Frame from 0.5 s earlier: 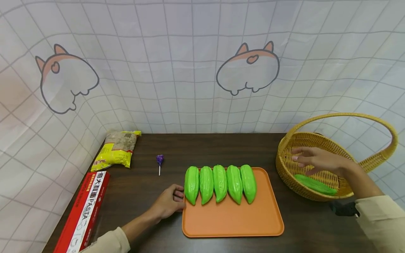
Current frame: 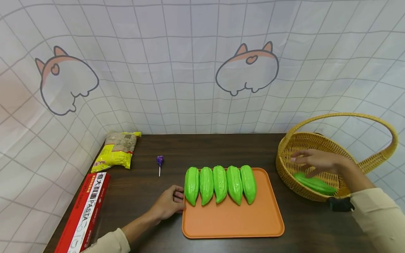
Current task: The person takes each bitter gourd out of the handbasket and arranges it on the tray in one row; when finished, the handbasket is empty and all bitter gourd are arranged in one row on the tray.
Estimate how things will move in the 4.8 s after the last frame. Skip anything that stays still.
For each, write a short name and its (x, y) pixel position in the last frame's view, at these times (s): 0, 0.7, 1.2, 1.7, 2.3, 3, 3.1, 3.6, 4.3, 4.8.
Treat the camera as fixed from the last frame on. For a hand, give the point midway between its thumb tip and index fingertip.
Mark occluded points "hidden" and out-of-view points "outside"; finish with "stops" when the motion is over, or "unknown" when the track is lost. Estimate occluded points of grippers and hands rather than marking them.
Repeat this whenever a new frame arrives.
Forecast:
green bitter gourd: (315, 184) (312, 178) (312, 180) (313, 180) (312, 176) (312, 171) (312, 170) stops
right hand: (287, 157) (293, 161) (295, 171) (295, 171) (294, 166) (295, 159) (295, 157) (294, 153) (298, 149) (300, 151)

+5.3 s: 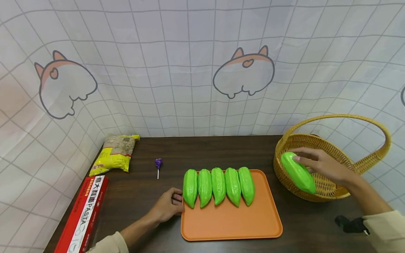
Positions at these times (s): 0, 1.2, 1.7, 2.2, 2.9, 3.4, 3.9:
green bitter gourd: (298, 173) (267, 186) (265, 187) (264, 189) (263, 190) (262, 186) hidden
right hand: (288, 154) (257, 170) (258, 171) (257, 173) (258, 177) (256, 174) unknown

